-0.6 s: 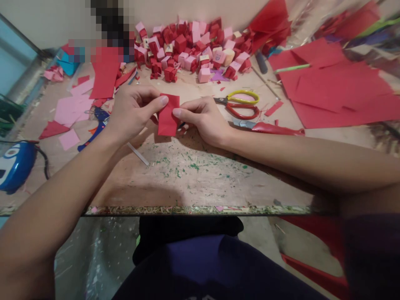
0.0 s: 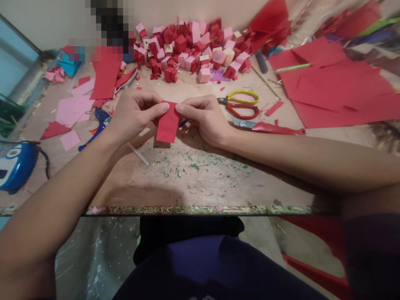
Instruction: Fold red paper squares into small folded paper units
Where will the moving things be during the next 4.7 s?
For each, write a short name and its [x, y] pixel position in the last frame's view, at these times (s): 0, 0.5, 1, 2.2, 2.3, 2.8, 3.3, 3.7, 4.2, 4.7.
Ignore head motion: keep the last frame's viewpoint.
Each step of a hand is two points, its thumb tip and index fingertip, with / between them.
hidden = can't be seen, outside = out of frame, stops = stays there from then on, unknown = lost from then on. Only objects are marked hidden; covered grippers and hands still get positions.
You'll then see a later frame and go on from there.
red paper square: [168, 122] [171, 121] [168, 134] [167, 93] [169, 101] [169, 96] [173, 102] [168, 106] [170, 109] [173, 109]
left hand: [172, 106]/[167, 113] [172, 104]/[169, 114] [177, 110]/[175, 115] [174, 96]/[167, 102] [173, 95]/[167, 101] [160, 93]/[164, 91] [167, 101]/[167, 94] [150, 86]/[158, 92] [175, 103]/[172, 82] [175, 98]/[168, 107]
right hand: [170, 104]/[177, 117] [168, 112]/[175, 125] [166, 123]/[174, 132] [165, 118]/[158, 102] [166, 115]/[159, 102] [175, 103]/[171, 108] [175, 106]/[170, 104] [185, 110]/[170, 101] [169, 109]/[171, 115] [171, 107]/[173, 113]

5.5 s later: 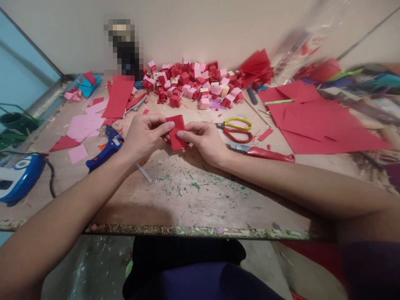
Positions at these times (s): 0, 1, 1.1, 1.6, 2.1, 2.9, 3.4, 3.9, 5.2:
red paper square: [176, 133] [171, 127] [170, 128] [174, 136] [176, 140] [175, 141] [175, 141] [174, 135] [180, 128]
left hand: [176, 122]/[171, 132] [169, 115]/[164, 127] [168, 115]/[163, 128] [174, 126]/[169, 134] [178, 130]/[170, 139] [175, 132]/[169, 141] [178, 131]/[169, 140] [175, 125]/[169, 133] [183, 137]/[171, 131]
right hand: [175, 131]/[176, 136] [171, 135]/[171, 142] [171, 135]/[171, 143] [174, 133]/[177, 145] [176, 131]/[177, 142] [179, 129]/[179, 135] [178, 128]/[178, 134] [176, 129]/[177, 136] [171, 148]/[164, 127]

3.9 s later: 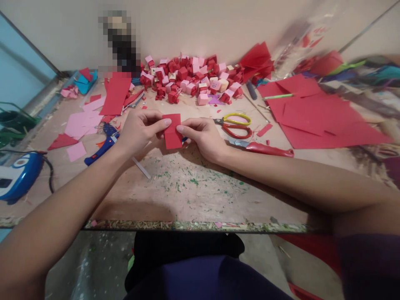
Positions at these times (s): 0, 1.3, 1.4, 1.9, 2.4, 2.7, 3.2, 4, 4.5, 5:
red paper square: [173, 131] [178, 124] [177, 125] [173, 124] [177, 124] [175, 125] [163, 114] [160, 112] [165, 116] [170, 123]
left hand: [173, 121]/[167, 129] [182, 134]/[169, 127] [180, 134]/[169, 125] [175, 130]/[169, 117] unknown
right hand: [174, 125]/[175, 132] [170, 144]/[162, 124] [169, 146]/[160, 122] [174, 138]/[164, 111] [178, 124]/[172, 118] [177, 125]/[170, 119] [177, 127]/[168, 118] [173, 132]/[166, 120] [172, 129]/[168, 124] [172, 127]/[171, 133]

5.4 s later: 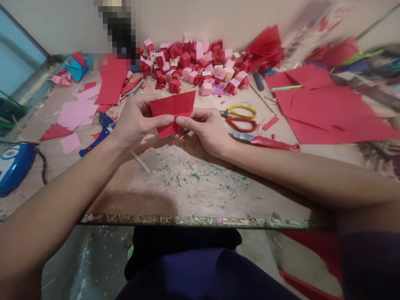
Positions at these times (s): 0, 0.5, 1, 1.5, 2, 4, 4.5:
red paper square: [173, 112] [172, 111] [169, 110] [167, 112] [167, 109] [173, 101] [162, 96]
left hand: [181, 118]/[177, 106] [183, 119]/[175, 105] [179, 118]/[169, 101] [176, 118]/[169, 101] [174, 115]/[167, 98] [175, 112]/[168, 117] [164, 109]/[159, 105]
right hand: [173, 116]/[176, 125] [173, 117]/[176, 127] [177, 113]/[177, 129] [177, 112]/[178, 129] [168, 125]/[172, 136] [170, 119]/[175, 130] [181, 115]/[178, 119]

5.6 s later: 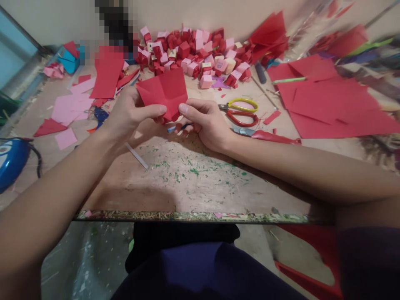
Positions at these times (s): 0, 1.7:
red paper square: [164, 94] [168, 105]
left hand: [175, 108]/[164, 108] [182, 109]/[166, 118]
right hand: [175, 102]/[173, 114] [168, 109]/[181, 123]

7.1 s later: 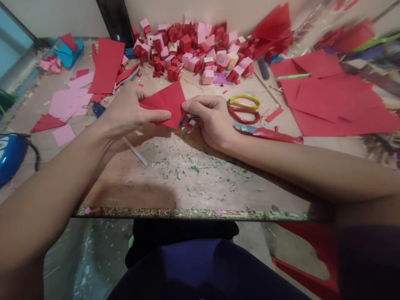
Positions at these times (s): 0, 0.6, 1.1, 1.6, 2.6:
red paper square: [167, 104] [172, 90] [177, 82] [168, 82] [171, 88]
right hand: [178, 102]/[183, 115] [172, 114]/[178, 120] [174, 107]/[181, 116] [178, 107]/[178, 112] [177, 94]/[176, 112]

